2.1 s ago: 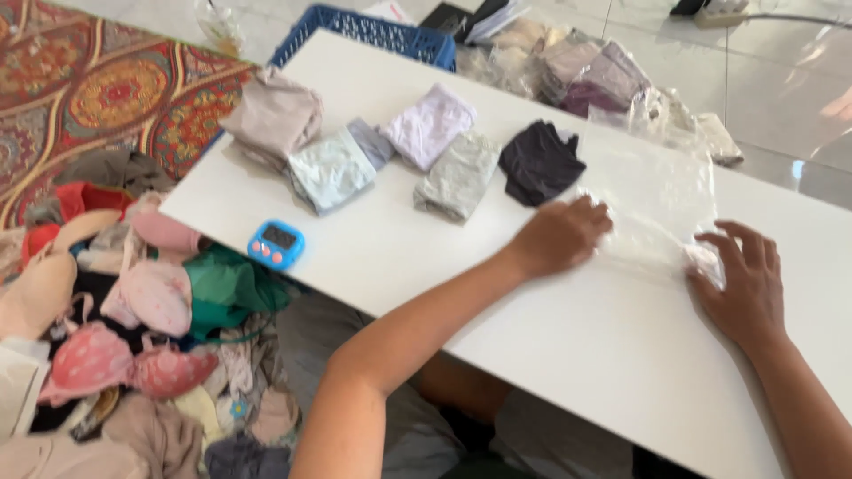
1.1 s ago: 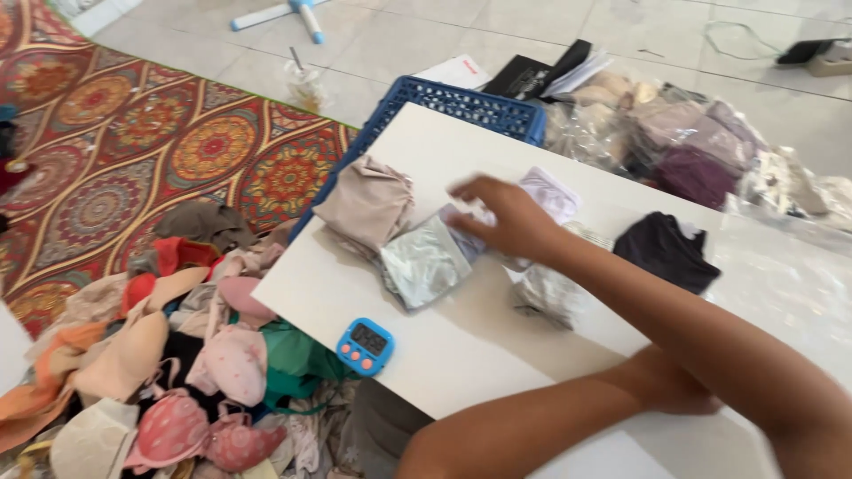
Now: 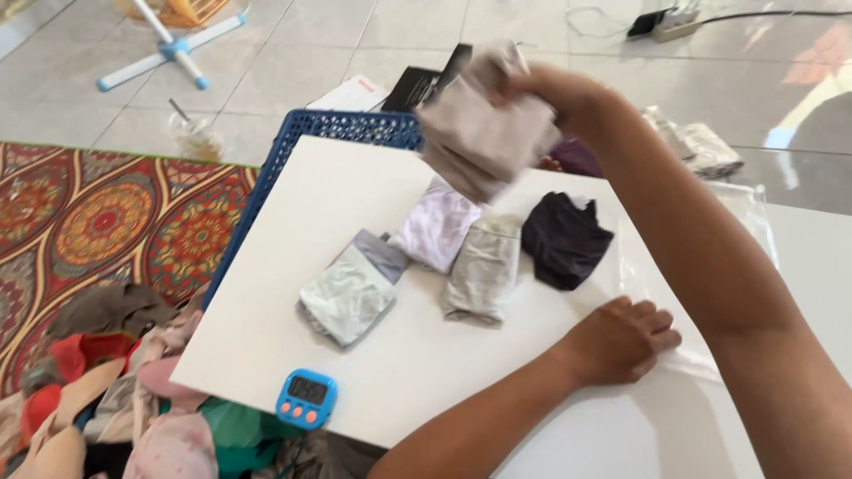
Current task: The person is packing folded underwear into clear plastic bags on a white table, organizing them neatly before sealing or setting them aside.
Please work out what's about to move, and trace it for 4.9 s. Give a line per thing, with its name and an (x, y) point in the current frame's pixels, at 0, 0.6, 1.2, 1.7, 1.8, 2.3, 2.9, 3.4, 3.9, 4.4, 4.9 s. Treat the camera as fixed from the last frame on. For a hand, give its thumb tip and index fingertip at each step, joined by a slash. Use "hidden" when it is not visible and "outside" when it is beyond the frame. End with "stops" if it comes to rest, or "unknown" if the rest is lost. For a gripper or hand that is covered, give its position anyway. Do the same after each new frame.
clear plastic bag: (692, 279) (713, 266) (723, 280) (733, 273) (733, 273) (733, 273) (709, 269) (688, 250) (688, 236) (685, 237) (685, 244)
plain taupe folded underwear: (486, 122) (515, 191) (517, 180) (602, 272) (627, 284) (670, 338) (773, 306) (749, 331) (678, 361) (673, 308) (668, 313)
left hand: (647, 348)/(662, 339) (651, 344)/(667, 335) (661, 356)/(673, 341) (573, 233)/(632, 247) (623, 253)/(645, 255) (680, 310)/(682, 261) (658, 348)/(654, 335) (634, 316)/(649, 322) (630, 301)/(666, 266) (689, 331)/(719, 316) (703, 348)/(734, 335)
right hand: (495, 105)/(484, 103) (506, 175)/(493, 139) (536, 189)/(514, 169) (640, 294)/(608, 272) (650, 324)/(632, 285) (683, 332)/(669, 307) (815, 287)/(816, 291) (775, 306)/(758, 290) (690, 335)/(683, 314) (690, 301)/(678, 291) (686, 303)/(685, 280)

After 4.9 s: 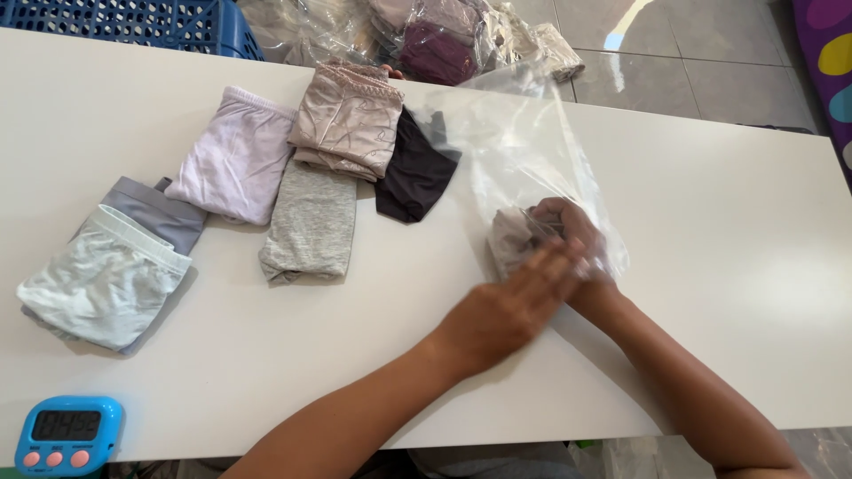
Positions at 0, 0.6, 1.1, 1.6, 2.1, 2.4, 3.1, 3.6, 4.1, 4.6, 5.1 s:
clear plastic bag: (532, 173) (516, 167) (501, 180) (551, 183) (514, 176) (519, 180) (521, 183) (541, 185) (525, 178) (529, 206) (571, 181)
plain taupe folded underwear: (522, 239) (516, 222) (502, 233) (553, 210) (506, 152) (501, 113) (537, 133) stops
shiny beige folded underwear: (346, 118) (346, 118) (346, 118) (346, 118) (346, 118) (346, 118) (346, 118) (346, 118) (339, 114) (394, 90) (558, 270)
left hand: (550, 288)/(578, 270) (535, 270)/(564, 250) (558, 301)/(590, 288) (536, 271)/(556, 252) (518, 277)/(562, 263) (519, 286)/(570, 273) (489, 246)/(512, 224) (482, 272)/(510, 252) (489, 270)/(499, 261) (476, 269)/(522, 237) (500, 287)/(549, 244)
right hand: (537, 231)/(536, 207) (539, 284)/(536, 273) (503, 232)/(510, 203) (543, 273)/(539, 230) (506, 219)/(479, 167) (500, 196)/(488, 136) (517, 323)/(496, 285) (350, 150)/(350, 133) (340, 136)/(334, 115) (419, 84)/(409, 72) (583, 307)/(562, 290)

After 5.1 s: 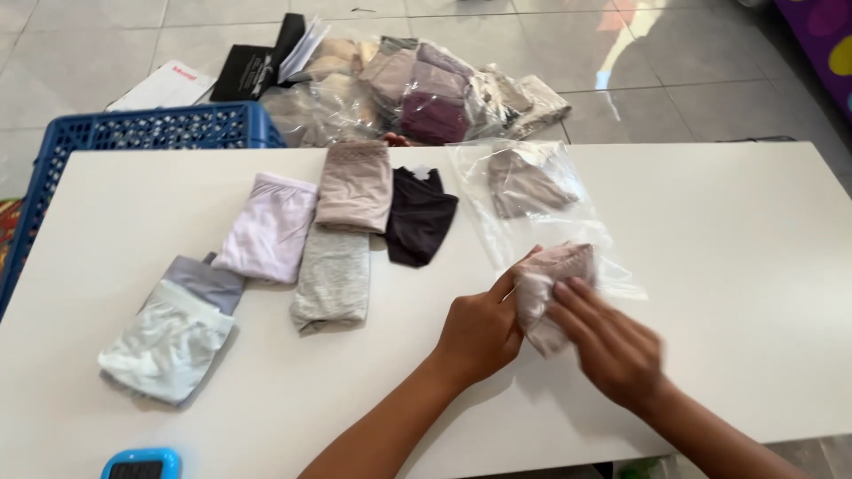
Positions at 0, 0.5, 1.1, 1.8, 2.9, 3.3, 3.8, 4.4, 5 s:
clear plastic bag: (543, 216) (544, 218) (533, 226) (505, 213) (497, 236) (497, 236) (551, 224) (568, 214) (549, 224)
shiny beige folded underwear: (552, 293) (541, 266) (548, 247) (548, 231) stops
beige lace-trimmed folded underwear: (354, 186) (354, 186) (354, 186) (354, 186) (443, 156) (513, 280) (650, 386) (590, 320) (580, 303)
left hand: (507, 316)/(543, 271) (524, 312)/(563, 275) (527, 323)/(578, 299) (510, 294)/(525, 278) (453, 270)/(486, 287) (504, 281)/(497, 274) (536, 325)/(519, 336) (535, 314)/(574, 288) (544, 317)/(578, 293)
right hand: (581, 323)/(559, 311) (561, 314)/(551, 316) (514, 273)/(507, 232) (511, 319)/(506, 325) (489, 152)/(489, 171) (544, 302)/(543, 227) (662, 351)/(670, 305) (597, 339)/(612, 303) (570, 344)/(558, 330)

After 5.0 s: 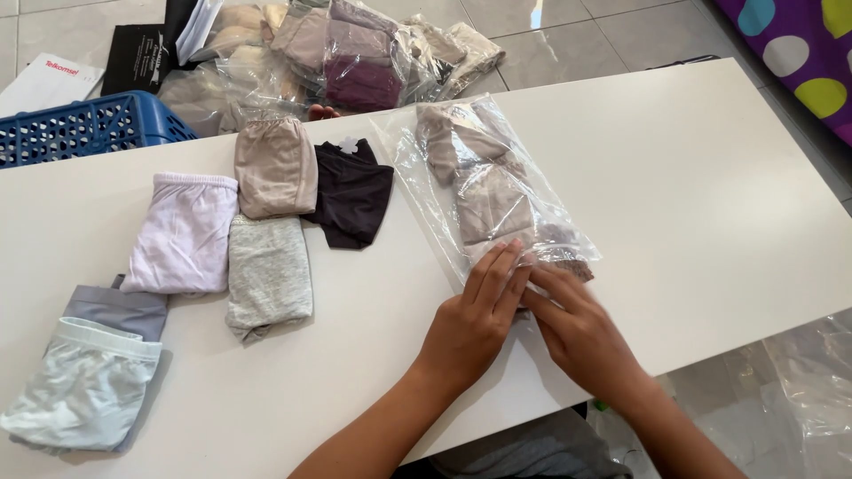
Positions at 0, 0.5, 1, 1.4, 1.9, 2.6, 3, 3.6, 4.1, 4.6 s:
clear plastic bag: (482, 193) (483, 187) (482, 191) (482, 190) (504, 186) (509, 186) (504, 191) (498, 188) (504, 190) (488, 192)
beige lace-trimmed folded underwear: (535, 262) (519, 231) (521, 229) (513, 237) (512, 230) (535, 233) (520, 228) (520, 231) (517, 229) (443, 228)
left hand: (499, 286)/(529, 257) (514, 292)/(535, 262) (513, 296)/(542, 267) (508, 291)/(535, 258) (487, 292)/(535, 266) (495, 282)/(517, 259) (489, 294)/(501, 280) (482, 288)/(500, 243) (482, 286)/(509, 247) (493, 298)/(507, 277)
right hand: (529, 307)/(516, 295) (518, 256)/(514, 251) (496, 236)/(474, 217) (527, 272)/(512, 249) (527, 276)/(520, 270) (527, 275)/(533, 281) (489, 262)/(482, 220) (492, 276)/(508, 274) (507, 255)/(515, 248) (566, 280)/(558, 276)

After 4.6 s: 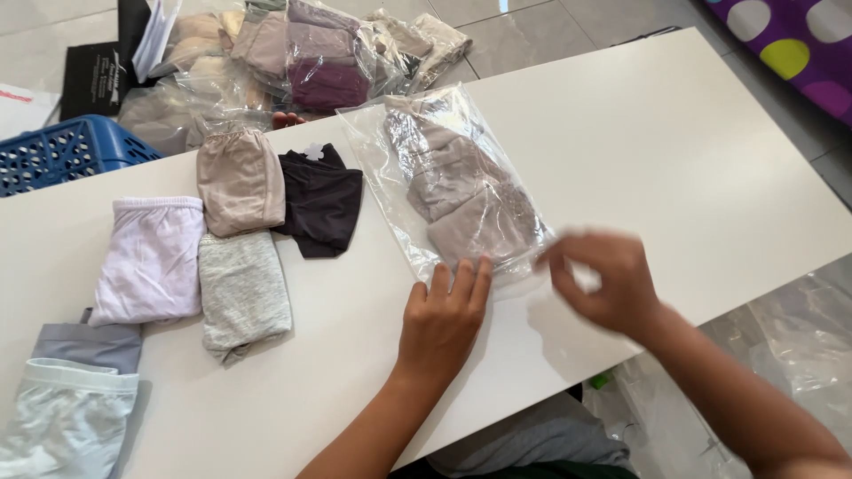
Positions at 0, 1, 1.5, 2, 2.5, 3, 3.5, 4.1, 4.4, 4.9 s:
clear plastic bag: (450, 184) (471, 194) (484, 234) (477, 230) (474, 232) (474, 233) (499, 255) (502, 273) (502, 274) (500, 265)
left hand: (473, 288)/(485, 265) (425, 261)/(431, 270) (492, 254)/(453, 191) (502, 254)/(484, 200) (498, 254)/(482, 202) (497, 255)/(481, 202) (444, 238)/(403, 201) (410, 226)/(386, 195) (416, 223)/(410, 195) (472, 267)/(459, 215)
right hand: (541, 263)/(533, 259) (435, 171)/(444, 124) (513, 208)/(500, 163) (503, 219)/(488, 180) (502, 223)/(488, 180) (494, 258)/(482, 196) (525, 319)/(524, 234) (419, 205)/(395, 194) (417, 209)/(407, 193) (481, 247)/(449, 189)

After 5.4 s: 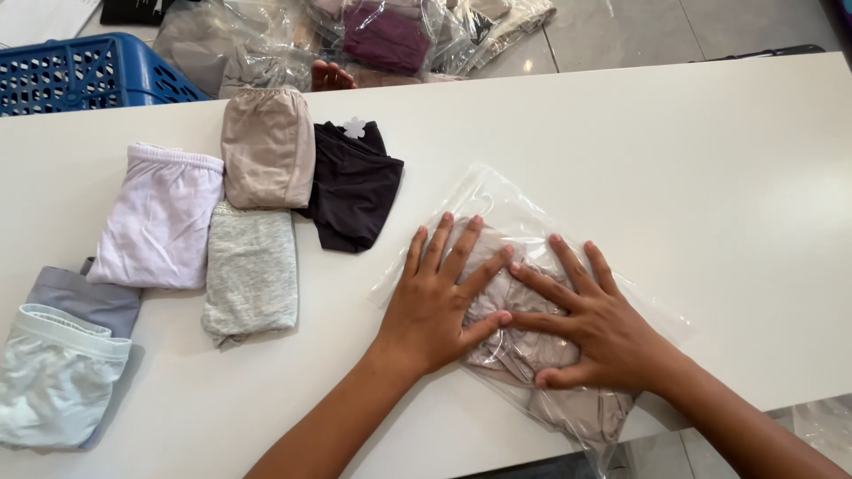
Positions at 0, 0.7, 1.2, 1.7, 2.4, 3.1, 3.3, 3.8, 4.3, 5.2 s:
clear plastic bag: (532, 313) (531, 307) (532, 312) (528, 308) (528, 309) (540, 309) (537, 313) (533, 307) (548, 321) (530, 296)
left hand: (509, 311)/(514, 247) (515, 340)/(520, 253) (515, 343)/(511, 256) (518, 339)/(514, 253) (516, 333)/(510, 254) (417, 236)/(424, 233) (427, 239)/(423, 226) (426, 244)/(420, 228) (429, 244)/(424, 232) (422, 234)/(424, 231)
right hand: (531, 386)/(495, 312) (513, 400)/(515, 288) (482, 257)/(462, 190) (489, 223)/(463, 189) (483, 224)/(455, 201) (487, 236)/(474, 204) (451, 272)/(442, 236) (450, 271)/(440, 238) (458, 274)/(446, 240) (457, 269)/(440, 236)

